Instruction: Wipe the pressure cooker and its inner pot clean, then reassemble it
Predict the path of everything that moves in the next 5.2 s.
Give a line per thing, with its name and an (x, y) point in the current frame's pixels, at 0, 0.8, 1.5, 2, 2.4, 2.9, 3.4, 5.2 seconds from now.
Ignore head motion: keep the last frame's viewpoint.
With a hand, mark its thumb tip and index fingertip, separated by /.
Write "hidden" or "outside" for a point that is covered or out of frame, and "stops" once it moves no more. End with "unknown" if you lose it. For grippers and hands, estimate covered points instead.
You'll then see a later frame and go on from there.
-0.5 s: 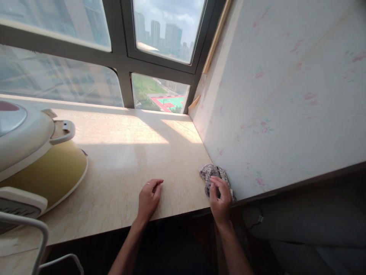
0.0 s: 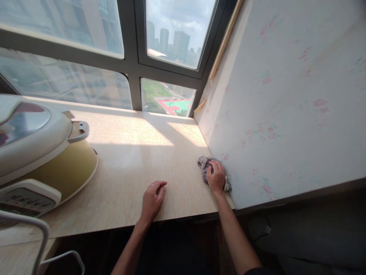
yellow and white pressure cooker body: (46, 176) (46, 176) (46, 176) (46, 176) (46, 176) (46, 176) (46, 176) (66, 200)
pressure cooker lid: (26, 128) (26, 128) (26, 128) (26, 128) (26, 128) (26, 128) (26, 128) (9, 153)
gray patterned cloth: (213, 173) (206, 179) stops
left hand: (162, 186)/(166, 184) (161, 189)/(167, 186) (158, 195)/(165, 193) (158, 196)/(164, 194) (158, 196)/(164, 193) (157, 201)/(164, 196) (138, 219)/(146, 214) outside
right hand: (211, 166)/(207, 163) (209, 168)/(207, 164) (206, 172)/(203, 167) (205, 173)/(203, 168) (205, 173)/(203, 168) (205, 174)/(203, 169) (202, 173)/(201, 169) (100, 138)/(118, 149)

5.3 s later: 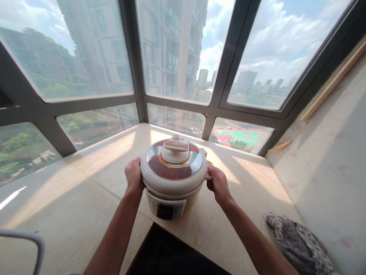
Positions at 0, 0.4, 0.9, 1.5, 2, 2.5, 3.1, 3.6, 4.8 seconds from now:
yellow and white pressure cooker body: (173, 197) (193, 210) (228, 226) (226, 225) (224, 221) stops
pressure cooker lid: (174, 162) (196, 169) (234, 181) (232, 179) (240, 179) (236, 181) (235, 182) (232, 180) (235, 177)
right hand: (208, 165)/(212, 175) (233, 175)/(235, 186) (276, 191)/(273, 200) (284, 190)/(277, 189) (256, 172)/(246, 156) (232, 170)/(222, 154) (229, 166)/(223, 152) (227, 161)/(227, 150) (229, 157)/(233, 157)

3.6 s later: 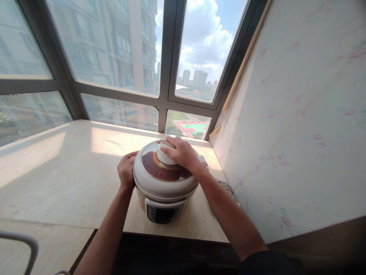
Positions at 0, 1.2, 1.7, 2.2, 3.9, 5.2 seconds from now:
pressure cooker lid: (166, 163) (170, 160) (177, 138) (203, 121) (197, 153) (197, 158)
left hand: (135, 157)/(137, 155) (134, 158)/(138, 155) (133, 159)/(138, 155) (132, 159)/(137, 156) (133, 158)/(139, 154) (127, 167)/(130, 163)
right hand: (162, 148)/(164, 138) (164, 144)/(170, 144) (171, 125)/(176, 130) (208, 106)/(208, 116) (196, 151)/(199, 150) (199, 160)/(197, 157)

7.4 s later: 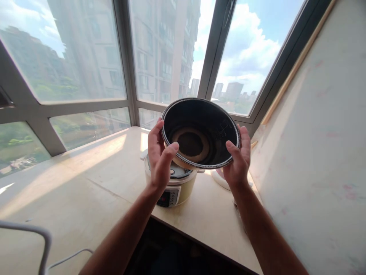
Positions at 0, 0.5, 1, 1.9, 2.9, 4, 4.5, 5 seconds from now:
black inner pot: (200, 134) (261, 184) (234, 201) (223, 199) (223, 199) (224, 200) (221, 199) hidden
gray patterned cloth: (237, 210) (237, 210) (237, 210) (237, 210) (237, 210) (269, 233) (269, 232) (269, 206)
left hand: (176, 141)/(165, 122) (242, 192)/(230, 166) (218, 201)/(208, 180) (204, 196)/(201, 187) (204, 198)/(201, 189) (204, 197)/(201, 187) (206, 201)/(196, 180) unknown
right hand: (229, 143)/(241, 125) (294, 206)/(306, 187) (259, 215)/(265, 199) (258, 208)/(257, 199) (251, 222)/(254, 212) (255, 229)/(259, 224) (261, 238)/(265, 235) (261, 204)/(257, 202)

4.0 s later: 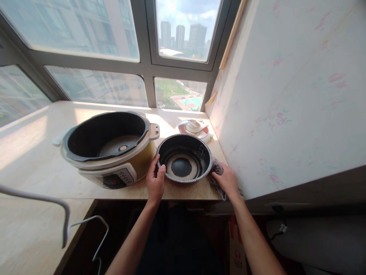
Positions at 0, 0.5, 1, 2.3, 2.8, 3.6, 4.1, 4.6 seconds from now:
black inner pot: (184, 160) (183, 159) hidden (188, 167) (184, 161) stops
gray patterned cloth: (219, 176) (211, 183) (216, 156) (178, 151) (179, 170) (194, 149) (173, 150) (190, 174)
left hand: (163, 165)/(160, 156) (167, 167)/(155, 150) unknown
right hand: (214, 171)/(217, 167) (215, 179)/(219, 175) (216, 152)/(214, 151) (173, 143)/(170, 139) (179, 170)/(166, 167) (196, 153)/(186, 152) (172, 153)/(164, 148) (187, 179)/(180, 179)

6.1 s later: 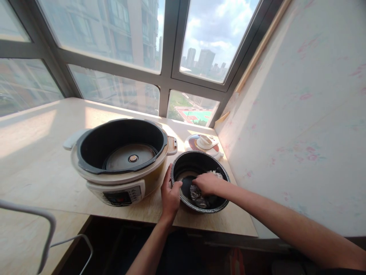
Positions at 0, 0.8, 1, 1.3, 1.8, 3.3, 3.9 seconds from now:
gray patterned cloth: (205, 191) (189, 187) (196, 196) (198, 191) (186, 179) (194, 193) (208, 192)
right hand: (203, 193)/(195, 186) (179, 183)/(179, 177) (184, 196)/(180, 188) (193, 189)/(190, 183) (180, 173)/(178, 163) (179, 180)/(178, 177) (200, 185)/(198, 181)

